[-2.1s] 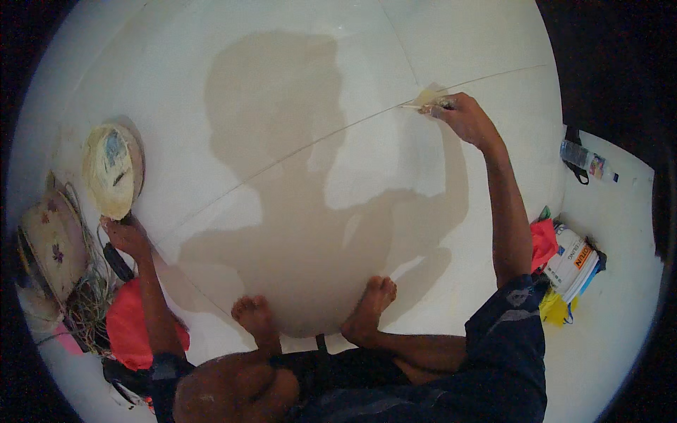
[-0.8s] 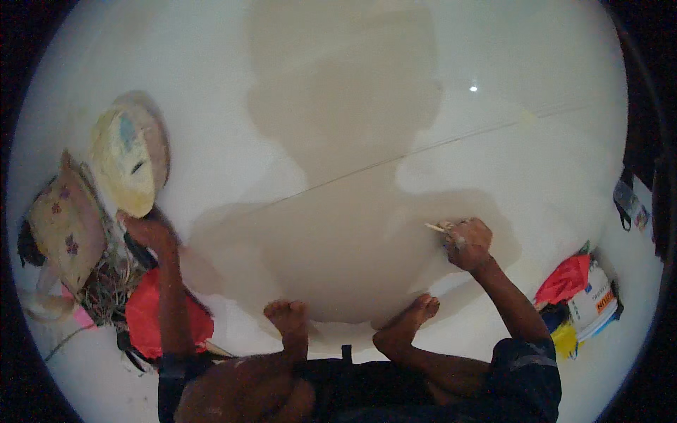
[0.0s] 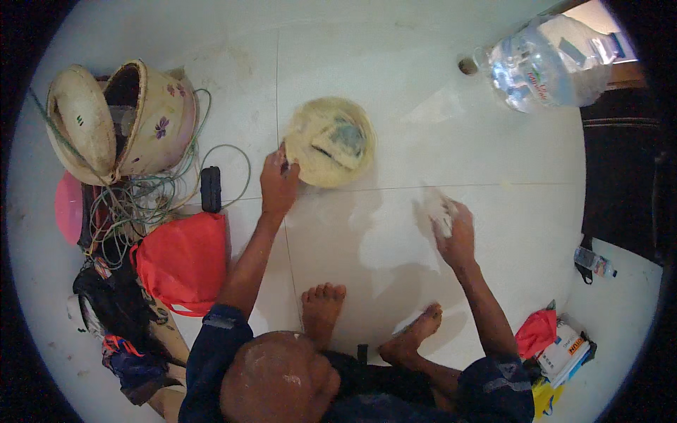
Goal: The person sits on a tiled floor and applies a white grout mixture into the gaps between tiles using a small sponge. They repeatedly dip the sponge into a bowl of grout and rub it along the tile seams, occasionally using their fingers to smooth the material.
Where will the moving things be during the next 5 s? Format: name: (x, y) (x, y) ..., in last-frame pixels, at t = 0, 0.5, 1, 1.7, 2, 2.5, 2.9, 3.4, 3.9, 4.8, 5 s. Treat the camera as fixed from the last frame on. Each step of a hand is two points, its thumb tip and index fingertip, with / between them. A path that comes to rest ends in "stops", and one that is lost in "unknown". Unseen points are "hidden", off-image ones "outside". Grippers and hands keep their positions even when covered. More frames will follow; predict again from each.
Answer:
grout bowl with handle: (329, 142) (356, 206) (367, 201) (349, 194) (356, 193) (352, 191) (308, 111) (307, 111) (308, 111) (306, 109) (304, 117)
flat grout sponge: (342, 143) (367, 205) (375, 213) (355, 216) (347, 210) (383, 210) (406, 193) (344, 195) (399, 196) (432, 224) (439, 203)
thin stick: (443, 205) (455, 229) stops
left hand: (295, 162)/(286, 145) (322, 200)/(318, 180) (334, 196)/(330, 174) (314, 189)/(312, 170) (317, 185)/(317, 168) (305, 174)/(311, 166) (271, 124)/(265, 116) (272, 122)/(272, 117) (274, 124)/(274, 120) (270, 125)/(262, 115) (268, 129)/(256, 120)
right hand: (436, 223)/(444, 199) (374, 210)/(379, 194) (376, 220)/(384, 201) (360, 222)/(362, 207) (352, 224)/(349, 206) (390, 208)/(387, 198) (409, 210)/(414, 191) (361, 210)/(358, 198) (412, 212)/(410, 198) (447, 218)/(428, 207) (450, 204)/(433, 193)

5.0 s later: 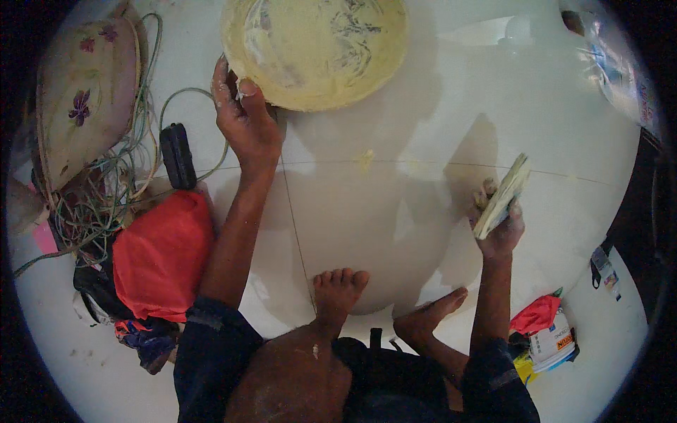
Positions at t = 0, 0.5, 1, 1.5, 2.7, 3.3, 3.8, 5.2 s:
grout bowl with handle: (314, 44) (332, 41) (364, 79) (369, 106) (339, 46) (333, 42) (338, 45) (341, 45)
flat grout sponge: (501, 196) (384, 52) (348, 111) (381, 148) (522, 179) (546, 176) (556, 179) (538, 163)
left hand: (246, 77)/(228, 57) (264, 75)/(250, 50) (285, 76)/(287, 52) (293, 77)/(304, 57) (262, 67)/(254, 46) (257, 65)/(251, 46) (262, 67)/(257, 45) (260, 65)/(262, 46)
right hand: (516, 204)/(496, 177) (399, 65)/(407, 38) (377, 121)/(361, 102) (403, 156)/(389, 134) (529, 203)/(533, 188) (553, 195)/(555, 182) (561, 199)/(564, 183) (525, 182)/(539, 173)

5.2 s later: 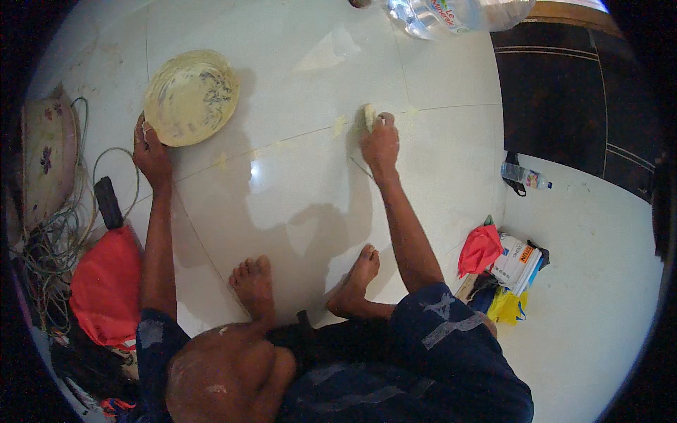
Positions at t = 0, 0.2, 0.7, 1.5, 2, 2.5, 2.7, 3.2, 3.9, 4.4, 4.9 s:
flat grout sponge: (370, 117) (353, 123) (312, 132) (230, 160) (212, 199) (245, 168) (251, 159) (218, 185) (370, 111) (426, 110) (386, 114)
left hand: (147, 125)/(147, 114) (148, 124)/(145, 114) (150, 124)/(145, 114) (152, 121)/(147, 111) (156, 116)/(155, 105) (159, 118)/(156, 107) (160, 117)/(157, 105) (159, 117)/(157, 107) (161, 116)/(159, 107) (153, 121)/(151, 111) (150, 122)/(149, 112)
right hand: (367, 136)/(375, 124) (350, 142)/(356, 132) (307, 157)/(316, 142) (234, 182)/(237, 169) (218, 209)/(216, 195) (265, 176)/(255, 163) (273, 168)/(263, 154) (237, 190)/(228, 177) (373, 121)/(380, 112) (423, 117)/(429, 118) (383, 129)/(393, 119)

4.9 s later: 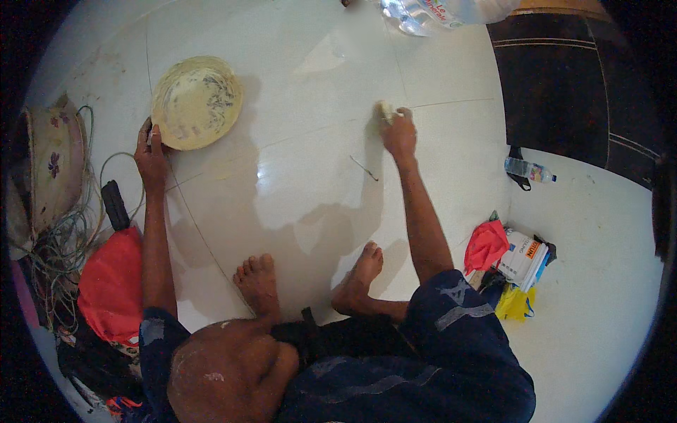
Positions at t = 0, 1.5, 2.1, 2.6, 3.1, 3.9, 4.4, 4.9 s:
grout bowl with handle: (197, 103) (202, 97) (201, 99) (198, 100) (198, 90) (191, 88) (189, 90) (194, 84)
flat grout sponge: (385, 112) (204, 205) (241, 167) (205, 182) (195, 183) (258, 144) (216, 162) (202, 171)
left hand: (155, 127)/(153, 117) (163, 123)/(159, 115) (164, 122)/(161, 114) (158, 122)/(156, 113) (161, 115)/(159, 107) (153, 118)/(154, 110) (153, 119)/(154, 109) (156, 113)/(158, 105)
right hand: (382, 127)/(392, 117) (220, 220)/(214, 203) (256, 176)/(251, 155) (220, 186)/(216, 176) (210, 191)/(199, 175) (254, 163)/(264, 146) (216, 184)/(220, 171) (198, 180)/(202, 164)

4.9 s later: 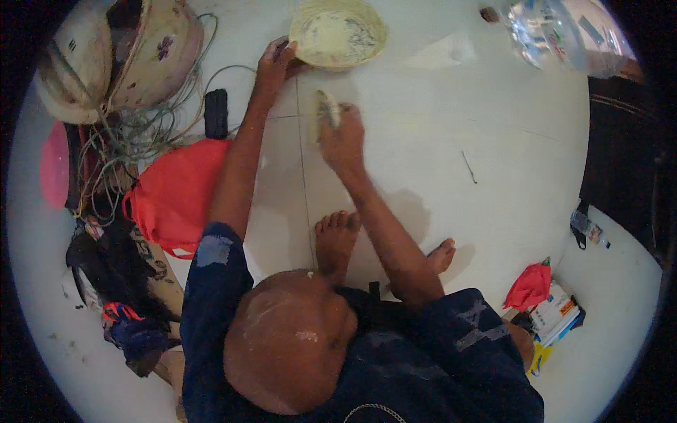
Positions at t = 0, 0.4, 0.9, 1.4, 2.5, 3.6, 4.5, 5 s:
flat grout sponge: (327, 113) (319, 128) (304, 123) (393, 106) (351, 108) (308, 111) (345, 110) (331, 125)
right hand: (321, 119)/(327, 106) (333, 142)/(327, 130) (322, 135)/(318, 123) (387, 119)/(399, 109) (347, 127)/(353, 118) (327, 122)/(319, 107) (356, 124)/(352, 106) (350, 126)/(340, 118)

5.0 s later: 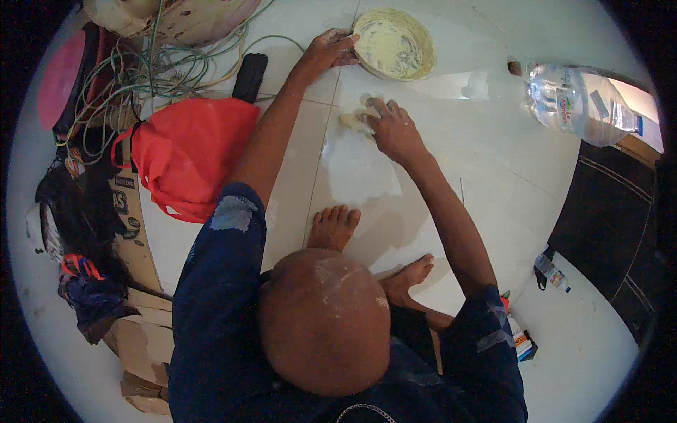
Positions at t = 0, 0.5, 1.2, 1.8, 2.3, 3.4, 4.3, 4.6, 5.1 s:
flat grout sponge: (357, 123) (376, 110) (348, 121) (383, 119) (366, 103) (386, 113) (423, 161) (382, 156) (434, 162)
right hand: (374, 128)/(366, 119) (388, 125)/(386, 105) (365, 133)/(362, 118) (380, 142)/(389, 129) (365, 107)/(377, 103) (376, 121)/(388, 110) (415, 172)/(427, 162) (368, 174)/(386, 159) (423, 170)/(436, 163)

